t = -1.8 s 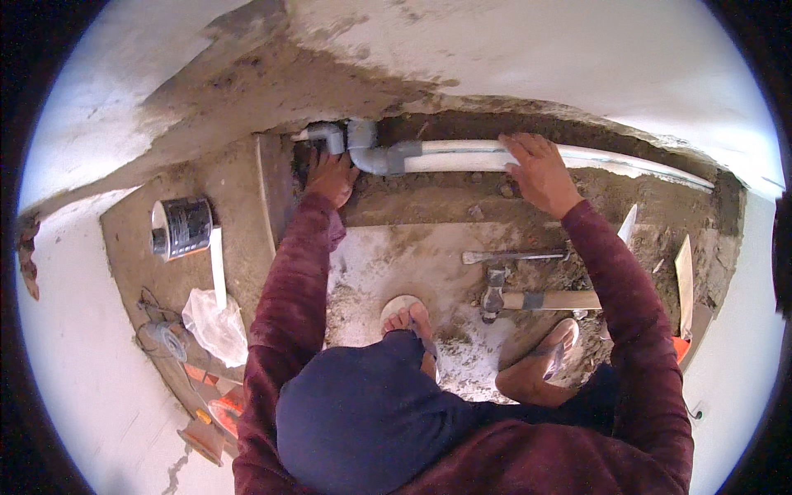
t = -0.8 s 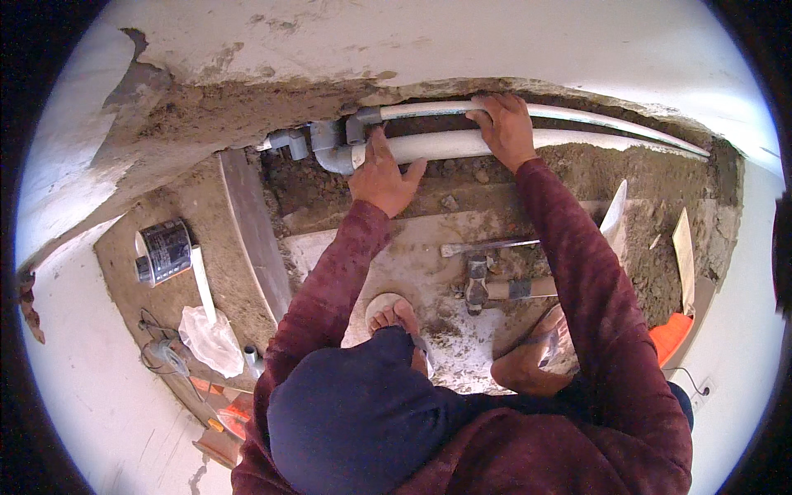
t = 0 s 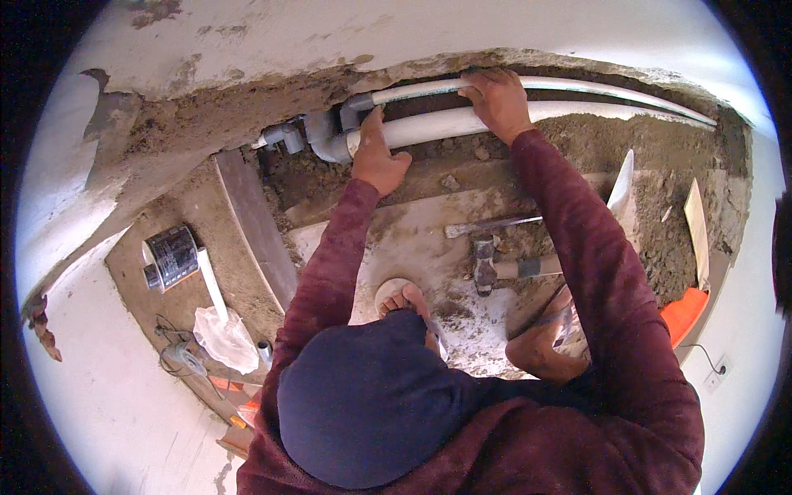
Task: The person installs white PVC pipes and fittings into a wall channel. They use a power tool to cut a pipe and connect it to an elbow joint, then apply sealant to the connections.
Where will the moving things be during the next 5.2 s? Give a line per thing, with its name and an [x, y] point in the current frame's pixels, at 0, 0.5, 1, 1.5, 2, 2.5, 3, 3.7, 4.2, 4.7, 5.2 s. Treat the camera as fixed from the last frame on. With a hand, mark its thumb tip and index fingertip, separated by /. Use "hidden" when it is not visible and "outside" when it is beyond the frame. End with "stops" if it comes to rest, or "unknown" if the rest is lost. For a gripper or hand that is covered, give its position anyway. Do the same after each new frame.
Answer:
thin white PVC pipe with grey elbow end: [542, 83] [541, 86] [536, 94] [528, 86] [517, 85] [505, 86] [508, 88] [495, 88] [509, 88] [509, 88] [503, 96]
left hand: [401, 156]/[373, 108] [413, 154]/[371, 107] [423, 167]/[388, 120] [409, 155]/[361, 117] [417, 147]/[364, 111] [407, 149]/[364, 108] [328, 159]/[325, 143] [336, 162]/[323, 149] [338, 188]/[332, 168] [309, 155]/[311, 148] [309, 149]/[317, 148]
right hand: [464, 92]/[466, 80] [463, 94]/[463, 80] [450, 98]/[460, 97] [441, 96]/[451, 81] [443, 96]/[458, 87] [432, 99]/[450, 89] [427, 97]/[444, 91] [445, 94]/[454, 82] [445, 95]/[450, 82] [435, 96]/[440, 85] [431, 104]/[439, 92]

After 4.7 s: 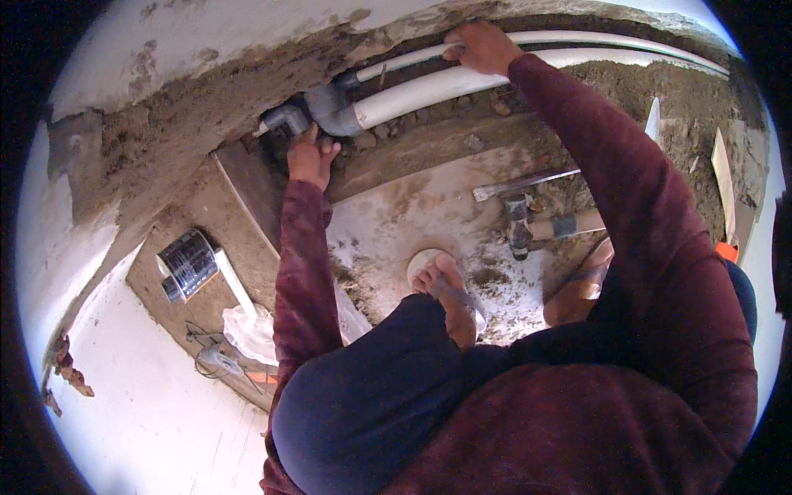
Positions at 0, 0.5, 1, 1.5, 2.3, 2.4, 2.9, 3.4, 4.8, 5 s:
thin white PVC pipe with grey elbow end: [526, 37] [522, 45] [501, 44] [468, 46] [472, 33] [470, 38] [480, 30] [477, 37] [528, 41] [528, 41]
left hand: [320, 131]/[321, 123] [319, 124]/[328, 122] [319, 124]/[325, 124] [342, 137]/[317, 127] [356, 151]/[335, 137] [356, 145]/[332, 133] [356, 101]/[333, 90] [360, 137]/[329, 117] [354, 130]/[326, 106] [347, 132]/[324, 112]
right hand: [446, 53]/[449, 41] [443, 62]/[449, 49] [420, 67]/[428, 57] [454, 56]/[455, 44] [461, 48]/[455, 46] [461, 51]/[453, 48] [467, 50]/[453, 40] [454, 47]/[455, 37] [678, 192]/[669, 169] [669, 207]/[661, 183]

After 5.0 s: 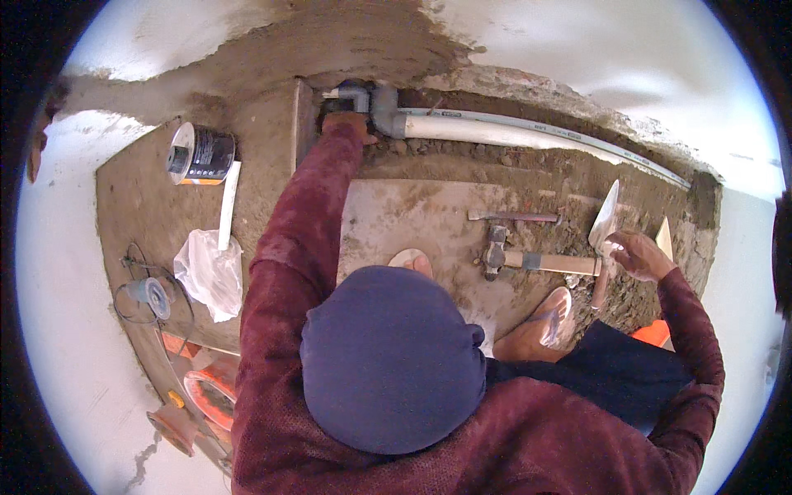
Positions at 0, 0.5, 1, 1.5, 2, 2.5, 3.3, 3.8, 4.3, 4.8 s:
thin white PVC pipe with grey elbow end: [536, 126] [536, 126] [536, 126] [527, 126] [514, 120] stops
left hand: [373, 144]/[361, 121] [357, 136]/[344, 115] [369, 124]/[352, 113] [367, 120]/[348, 116] [350, 134]/[339, 119] [405, 312]/[418, 297] [397, 364]/[417, 345] [390, 367]/[415, 357] [384, 365]/[411, 355] [385, 358]/[415, 349]
right hand: [617, 257]/[612, 241] [610, 261]/[603, 248] [559, 158]/[552, 147] [492, 115]/[502, 118] [500, 119]/[503, 114] [499, 109]/[500, 104] [379, 103]/[381, 84] [359, 100]/[371, 97] [363, 100]/[371, 94] [362, 91]/[388, 87]

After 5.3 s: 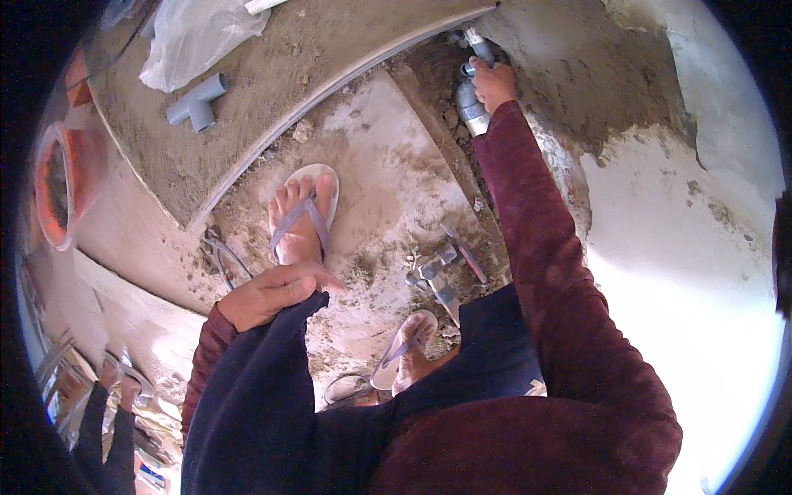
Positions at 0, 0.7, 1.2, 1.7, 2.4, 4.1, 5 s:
thin white PVC pipe with grey elbow end: [526, 193] [526, 193] [526, 193] [526, 193] [526, 193] [512, 195] [506, 195]
small grey PVC elbow fitting: [484, 56] [484, 56] [484, 56] [467, 52] [493, 147] [376, 218] [376, 218]
left hand: [312, 283]/[337, 291] [322, 274]/[337, 276] [454, 65]/[440, 59] [471, 64]/[438, 57] [483, 160]/[460, 154] [434, 70]/[443, 56] [430, 121]/[418, 101]
right hand: [469, 64]/[474, 66] [479, 57]/[469, 72] [482, 110]/[463, 110] [451, 181]/[442, 177] [441, 194]/[440, 190] [506, 199]/[509, 197] [517, 196]/[513, 202]

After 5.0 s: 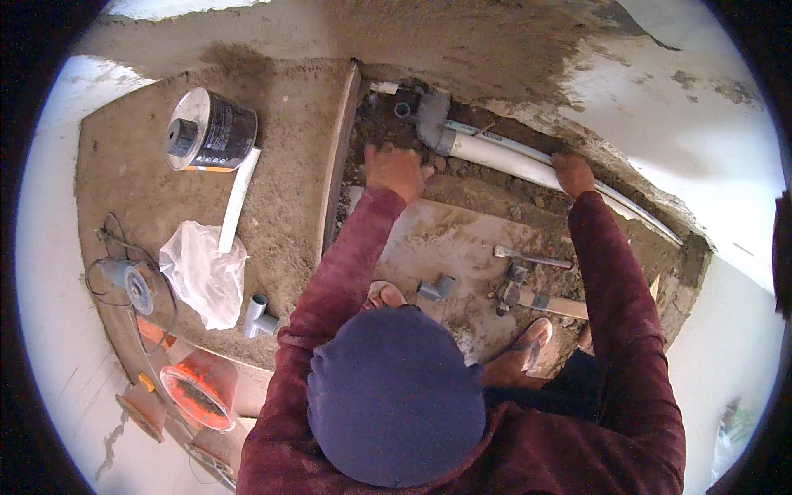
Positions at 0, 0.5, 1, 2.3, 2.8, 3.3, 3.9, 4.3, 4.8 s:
small grey PVC elbow fitting: [438, 290] [438, 290] [436, 286] [450, 168] [426, 103] [418, 91] [425, 97] [430, 109] [435, 295]
left hand: [427, 171]/[406, 160] [444, 173]/[424, 152] [409, 136]/[391, 116] unknown
right hand: [555, 158]/[557, 164] [561, 168]/[561, 163] [461, 286]/[453, 276] [454, 178]/[442, 184] [436, 109]/[432, 97] [417, 107]/[426, 90] [423, 111]/[431, 96] [430, 129]/[435, 108] [452, 303]/[440, 288]

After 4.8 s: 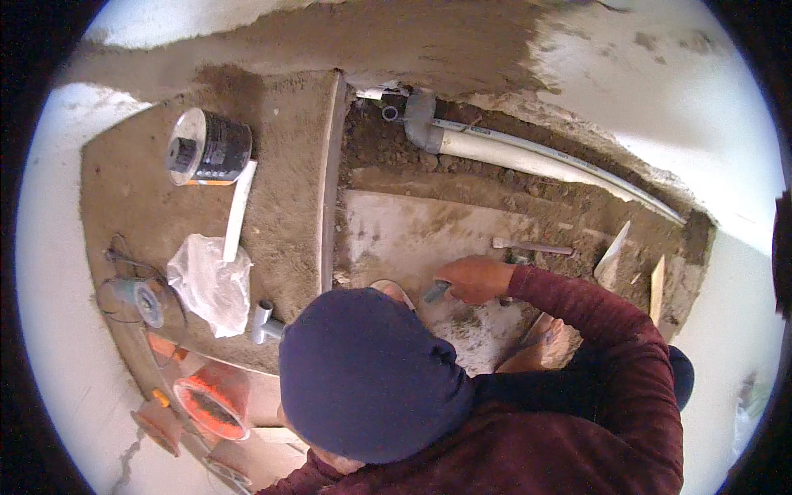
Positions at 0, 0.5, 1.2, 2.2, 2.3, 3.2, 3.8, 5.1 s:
small grey PVC elbow fitting: [437, 291] [418, 275] [395, 108] [386, 94] [386, 93] [386, 91] [384, 93] [449, 166]
right hand: [454, 297]/[441, 284] [427, 276]/[421, 263] [402, 124]/[402, 103] [392, 106]/[394, 82] [390, 106]/[392, 82] [391, 105]/[391, 80] [389, 109]/[391, 85] [455, 179]/[444, 160]

